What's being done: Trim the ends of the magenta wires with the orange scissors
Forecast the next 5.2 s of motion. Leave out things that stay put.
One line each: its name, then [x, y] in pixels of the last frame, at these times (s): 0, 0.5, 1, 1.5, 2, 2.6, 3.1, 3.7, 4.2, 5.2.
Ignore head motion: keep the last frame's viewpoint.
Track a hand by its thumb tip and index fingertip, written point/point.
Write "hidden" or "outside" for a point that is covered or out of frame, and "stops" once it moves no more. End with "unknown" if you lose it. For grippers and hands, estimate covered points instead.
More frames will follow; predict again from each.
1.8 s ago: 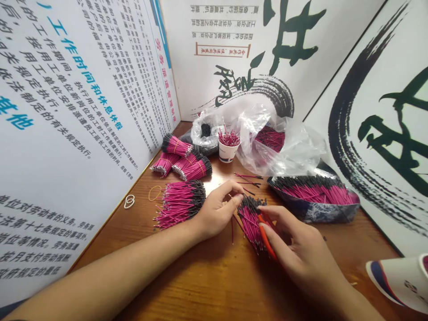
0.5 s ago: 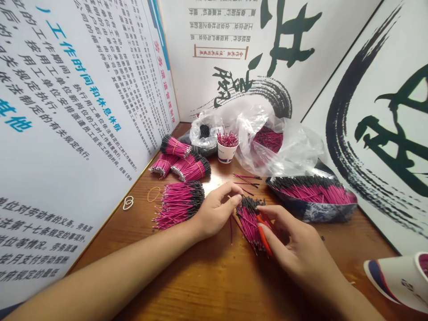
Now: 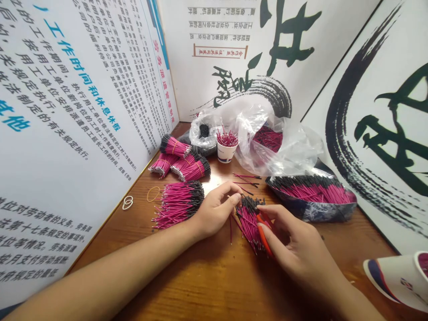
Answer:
orange-handled scissors: [262, 232] [262, 231] [262, 231] [262, 231] [262, 231] [262, 231] [262, 230] [262, 229] [262, 229] [244, 234]
left hand: [243, 195]/[241, 199] [242, 195]/[241, 200] [242, 195]/[242, 200] [242, 194]/[241, 200] [241, 194]/[242, 201] [241, 194]/[242, 202] [242, 193]/[241, 201] [242, 189]/[241, 196] [229, 196]/[235, 191] [226, 221]/[233, 202]
right hand: [262, 224]/[256, 215] [263, 224]/[257, 216] [263, 224]/[256, 215] [262, 223]/[256, 214] [263, 224]/[255, 212] [263, 224]/[255, 212] [263, 223]/[256, 211] [264, 223]/[257, 211] [264, 223]/[257, 210] [248, 236]/[238, 221]

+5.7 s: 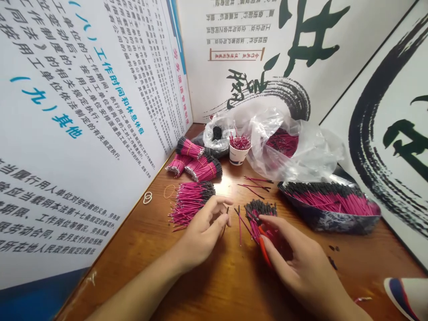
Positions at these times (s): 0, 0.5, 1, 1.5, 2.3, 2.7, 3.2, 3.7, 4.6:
orange-handled scissors: [262, 239] [258, 244] [258, 247] [259, 248] [258, 248] [259, 248] [260, 249] [266, 245] [269, 240]
left hand: [229, 215]/[234, 207] [237, 223]/[237, 221] [235, 220]/[236, 222] [235, 220]/[238, 223] [235, 219]/[239, 226] [235, 217]/[239, 225] [236, 220]/[239, 227] [232, 216]/[237, 222] [211, 200]/[217, 200]
right hand: [266, 238]/[258, 222] [264, 249]/[255, 229] [264, 250]/[254, 232] [265, 252]/[254, 233] [265, 252]/[254, 234] [265, 252]/[254, 234] [268, 252]/[253, 234] [270, 246]/[262, 227] [270, 237]/[264, 221]

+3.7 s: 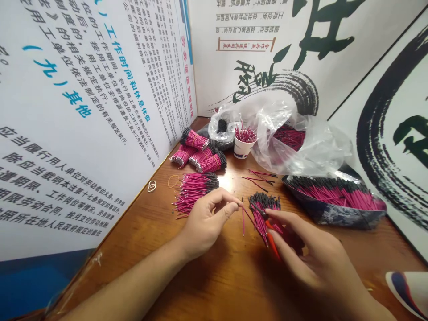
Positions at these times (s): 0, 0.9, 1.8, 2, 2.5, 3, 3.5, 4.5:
orange-handled scissors: [271, 233] [274, 228] [266, 232] [265, 231] [262, 230] stops
magenta wire with black tip: [243, 218] [243, 218] [239, 215] [238, 214] [233, 204] [225, 203] [219, 191] [238, 204]
left hand: [238, 203]/[243, 209] [216, 189]/[221, 189] [235, 219]/[233, 217] [231, 214]/[230, 218] [234, 207]/[238, 212] [229, 203]/[232, 214] [224, 194]/[234, 199] [239, 205]/[244, 211]
right hand: [274, 233]/[266, 216] [274, 225]/[269, 210] [269, 230]/[261, 217] [267, 230]/[260, 217] [265, 233]/[257, 221] stops

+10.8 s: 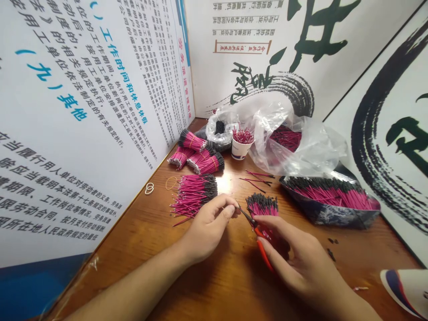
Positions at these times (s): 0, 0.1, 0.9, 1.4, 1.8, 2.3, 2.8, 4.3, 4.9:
orange-handled scissors: [258, 235] [258, 234] [257, 234] [257, 234] [259, 233] [259, 232] [259, 234] [269, 230] [267, 232]
left hand: [236, 206]/[239, 217] [236, 206]/[239, 217] [236, 206]/[239, 216] [236, 207]/[239, 218] [238, 205]/[239, 216] [239, 208]/[238, 214] [238, 208]/[237, 214] [232, 220]/[235, 224] [227, 226]/[235, 227]
right hand: [264, 239]/[253, 224] [264, 238]/[253, 223] [263, 240]/[253, 225] [263, 239]/[252, 224] [263, 238]/[254, 223] [263, 238]/[253, 224] [263, 237]/[254, 223] [269, 224]/[264, 212] [266, 226]/[261, 212]

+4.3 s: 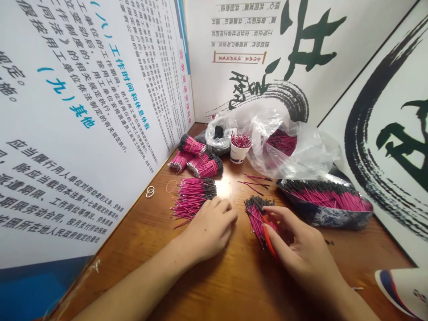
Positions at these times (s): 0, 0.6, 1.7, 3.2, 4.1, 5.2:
orange-handled scissors: [266, 232] [265, 233] [256, 234] stops
left hand: [231, 222]/[233, 226] [226, 228]/[233, 229] [233, 209]/[236, 214] stops
right hand: [266, 226]/[262, 214] [264, 227]/[259, 214] [261, 239]/[252, 225] stops

